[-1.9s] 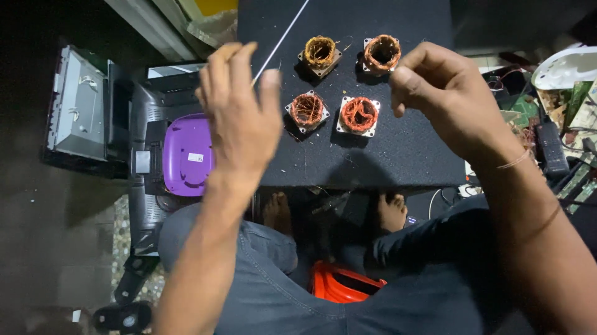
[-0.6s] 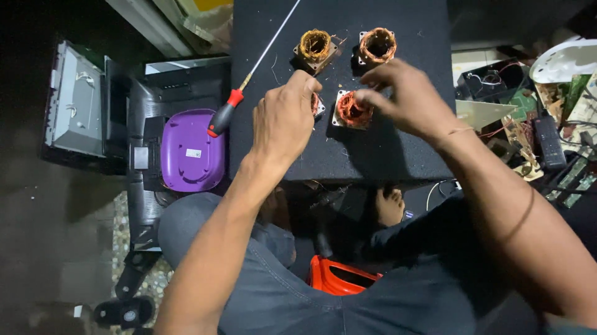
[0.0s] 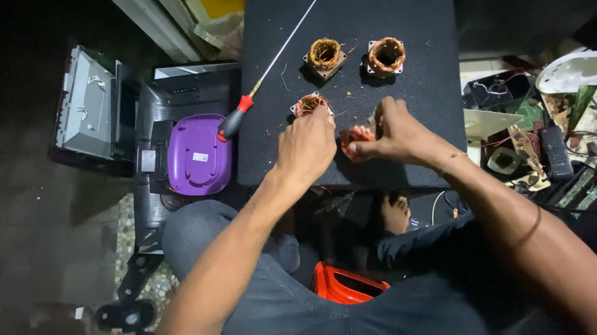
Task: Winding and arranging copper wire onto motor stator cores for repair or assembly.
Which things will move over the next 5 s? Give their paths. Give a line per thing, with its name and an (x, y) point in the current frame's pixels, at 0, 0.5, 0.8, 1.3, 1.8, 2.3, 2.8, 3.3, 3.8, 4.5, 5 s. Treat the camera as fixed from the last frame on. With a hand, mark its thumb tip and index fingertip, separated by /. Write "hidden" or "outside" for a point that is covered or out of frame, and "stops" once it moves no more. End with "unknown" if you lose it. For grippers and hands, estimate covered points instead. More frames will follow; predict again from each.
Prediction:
stator core with reddish copper windings: (361, 141) (368, 151) (377, 148) (380, 155) (374, 160) (366, 159) (361, 156) (364, 165) (378, 167) (395, 150) (398, 164)
left hand: (329, 120)/(329, 129) (348, 136)/(345, 137) (363, 148)/(360, 141) (367, 155)/(361, 142) (366, 165)/(362, 161) (351, 173)/(356, 183) (359, 173)/(364, 188) (374, 173)/(355, 202) (380, 181)/(363, 207) (381, 181)/(394, 199) (367, 175)/(370, 177)
right hand: (349, 150)/(375, 124) (361, 174)/(372, 137) (365, 167)/(367, 142) (378, 142)/(377, 155) (377, 139)/(373, 142) (380, 130)/(382, 147) (382, 139)/(372, 152) (370, 136)/(355, 147) (385, 126)/(363, 145) (415, 116)/(381, 129) (400, 144)/(382, 152)

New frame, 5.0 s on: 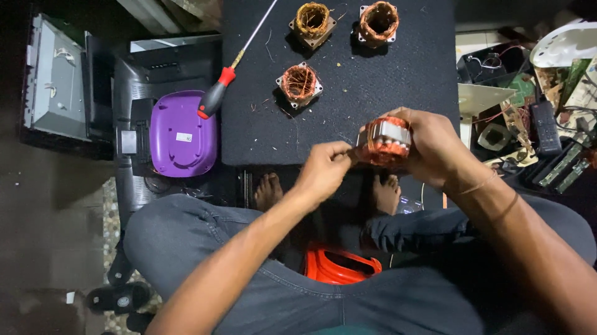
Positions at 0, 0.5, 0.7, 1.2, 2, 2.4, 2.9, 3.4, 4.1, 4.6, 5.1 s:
stator core with reddish copper windings: (386, 141) (360, 174) (351, 178) (360, 142) (385, 131) (392, 136) (408, 138) (370, 172) (367, 133) (382, 128) (397, 132)
left hand: (356, 154)/(359, 157) (346, 142)/(346, 148) (348, 145)/(345, 154) (366, 162)/(371, 157) (374, 178)/(378, 182) (367, 161)/(368, 170) (363, 144)/(365, 148) (356, 144)/(359, 143) (369, 162)/(370, 159) (372, 168)/(378, 176) (351, 158)/(358, 163)
right hand: (390, 122)/(371, 130) (369, 159)/(356, 156) (367, 159)/(356, 155) (386, 139)/(374, 137) (407, 126)/(395, 120) (390, 132)/(388, 124) (419, 118)/(405, 123) (383, 151)/(370, 147) (392, 126)/(382, 117) (400, 119)/(385, 114) (408, 119)/(393, 120)

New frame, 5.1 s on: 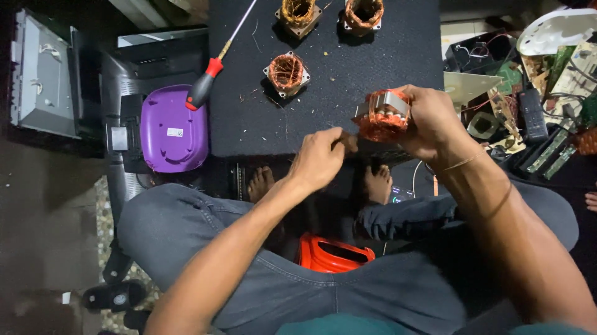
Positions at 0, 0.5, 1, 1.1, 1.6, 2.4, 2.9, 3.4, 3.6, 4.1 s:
stator core with reddish copper windings: (384, 115) (393, 110) (380, 118) (376, 126) (344, 157) (370, 115) (381, 122) (349, 160) (347, 152) (359, 123)
left hand: (340, 143)/(348, 147) (340, 139)/(339, 151) (336, 131)/(337, 141) (337, 128)/(337, 137) (341, 126)/(341, 139) (348, 154)/(351, 164) (337, 140)/(342, 142) (338, 128)/(337, 134) (341, 128)/(344, 138) (359, 158)/(362, 160)
right hand: (395, 102)/(381, 103) (406, 98)/(390, 97) (386, 96)/(372, 105) (382, 107)/(370, 113) (360, 132)/(351, 130) (382, 103)/(369, 101) (383, 106)/(370, 111) (363, 133)/(353, 130) (365, 128)/(356, 121) (383, 105)/(377, 97)

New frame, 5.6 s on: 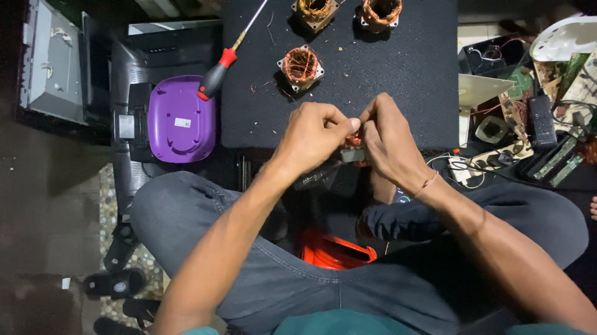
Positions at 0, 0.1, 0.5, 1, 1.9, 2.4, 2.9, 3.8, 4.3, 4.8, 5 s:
stator core with reddish copper windings: (354, 149) (358, 141) (365, 121) (397, 105) (382, 137) (348, 154) (364, 119) (407, 93) (417, 89) (411, 108) (398, 122)
loose copper wire bundle: hidden hidden hidden hidden hidden hidden hidden hidden (374, 120) (314, 158) (312, 157)
left hand: (351, 125)/(351, 129) (353, 131)/(357, 135) (372, 154)/(376, 157) (371, 157)/(374, 164) (348, 133)/(353, 133) (344, 126)/(350, 133) (367, 150)/(373, 148) (376, 156)/(389, 160) (361, 133)/(366, 145) (361, 126)/(358, 133) (359, 126)/(359, 127)
right hand: (374, 124)/(363, 120) (378, 119)/(368, 110) (390, 107)/(383, 98) (408, 94)/(393, 91) (388, 120)/(376, 116) (367, 131)/(359, 125) (390, 109)/(384, 98) (416, 80)/(403, 79) (437, 85)/(430, 80) (409, 97)/(397, 96) (405, 101)/(387, 111)

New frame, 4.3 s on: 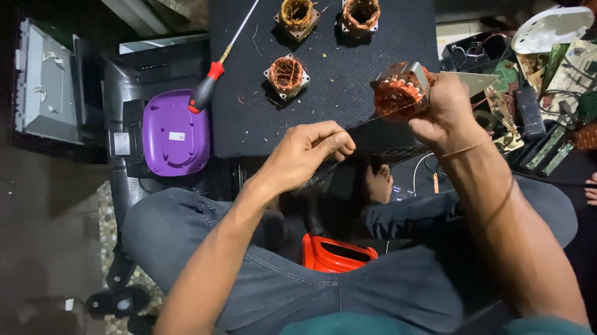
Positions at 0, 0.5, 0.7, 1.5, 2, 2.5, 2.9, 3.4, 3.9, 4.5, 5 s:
stator core with reddish copper windings: (401, 91) (394, 110) (384, 124) (341, 150) (346, 117) (362, 101) (376, 95) (389, 98) (373, 114) (377, 109) (369, 95)
loose copper wire bundle: (359, 124) (305, 164) (304, 163) (306, 166) (337, 170) (363, 159) (374, 152) (353, 131) (334, 109) (334, 111) (329, 97)
left hand: (348, 137)/(354, 148) (348, 131)/(346, 138) (347, 130)/(347, 132) (333, 131)/(331, 138) (332, 126)/(328, 135) (375, 188)/(366, 192) (376, 194)/(362, 203) (332, 130)/(333, 164) (329, 111)/(336, 113) (368, 120)/(367, 94) (367, 102)/(362, 82)
right hand: (420, 86)/(413, 81) (391, 100)/(380, 100) (389, 104)/(372, 114) (352, 139)/(343, 134) (356, 107)/(353, 107) (387, 92)/(381, 82) (402, 88)/(400, 76) (410, 86)/(395, 82) (386, 94)/(365, 102) (390, 84)/(365, 96) (398, 72)/(371, 83)

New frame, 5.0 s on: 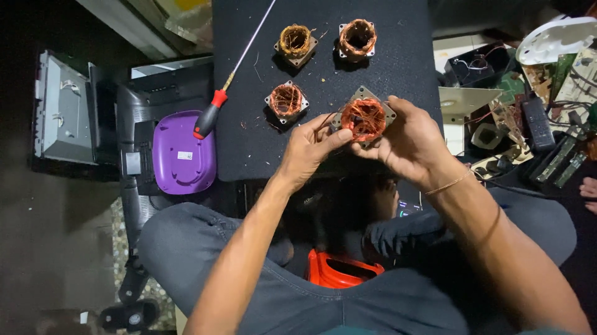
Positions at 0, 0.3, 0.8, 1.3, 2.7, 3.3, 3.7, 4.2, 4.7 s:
stator core with reddish copper windings: (364, 119) (372, 116) (374, 117) (369, 122) (358, 99) (363, 94) (357, 96) (355, 98) (358, 93)
loose copper wire bundle: (324, 123) (332, 119) (332, 124) (332, 130) hidden (357, 116) (347, 127) (345, 150) (353, 108)
left hand: (361, 128)/(356, 107) (354, 133)/(344, 111) (354, 122)/(346, 106) (370, 138)/(361, 133) (362, 116)/(357, 121) (342, 122)/(355, 126) (348, 126)/(347, 115) (356, 103)/(342, 114) (351, 113)/(341, 130)
right hand: (392, 96)/(367, 105) (401, 95)/(383, 106) (405, 100)/(387, 112) (395, 106)/(372, 118) (376, 76)/(365, 81) (382, 72)/(374, 84) (373, 72)/(365, 83) (368, 77)/(362, 81) (375, 71)/(366, 76)

